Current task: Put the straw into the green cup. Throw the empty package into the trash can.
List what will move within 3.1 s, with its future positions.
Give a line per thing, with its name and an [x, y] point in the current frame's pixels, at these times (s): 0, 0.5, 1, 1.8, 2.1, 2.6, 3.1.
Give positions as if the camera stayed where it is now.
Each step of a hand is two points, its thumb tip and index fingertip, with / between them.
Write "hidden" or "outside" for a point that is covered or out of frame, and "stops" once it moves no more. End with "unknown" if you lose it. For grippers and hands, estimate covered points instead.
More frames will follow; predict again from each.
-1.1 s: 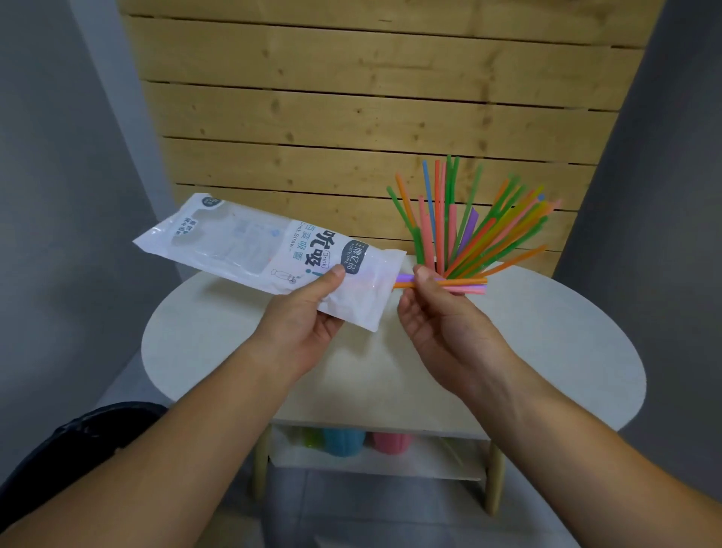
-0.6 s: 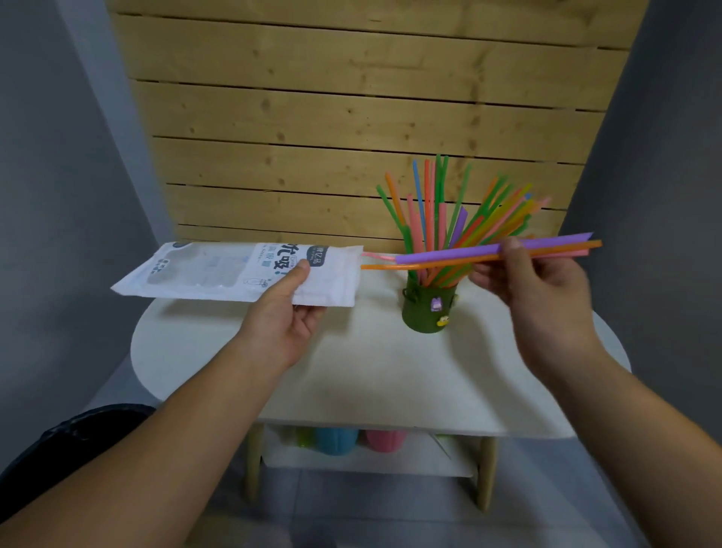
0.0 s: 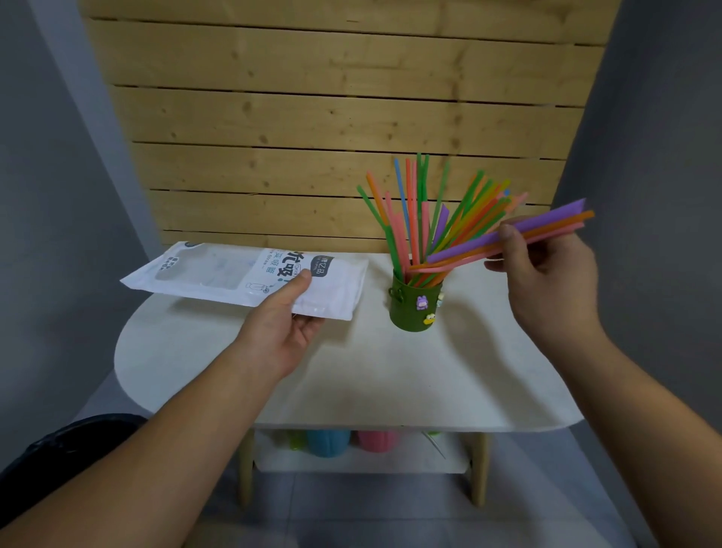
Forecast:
white plastic straw package: [250, 278] [254, 276] [252, 279] [257, 277] [256, 273] [261, 292] [52, 477]
bunch of purple, orange and pink straws: [500, 241] [472, 251] [455, 242] [453, 246] [456, 252] [447, 260] [447, 260]
left hand: [316, 274]/[310, 265] [319, 276]/[313, 268] [314, 280]/[309, 270] [318, 280]/[312, 269] [320, 284]/[316, 269] [297, 318]/[302, 297] [27, 487]/[63, 469]
right hand: [506, 225]/[498, 236] [468, 242]/[465, 248] [441, 232]/[443, 246] [432, 254]/[435, 257] [418, 276]/[438, 268] [356, 302]/[334, 315] [156, 423]/[143, 452]

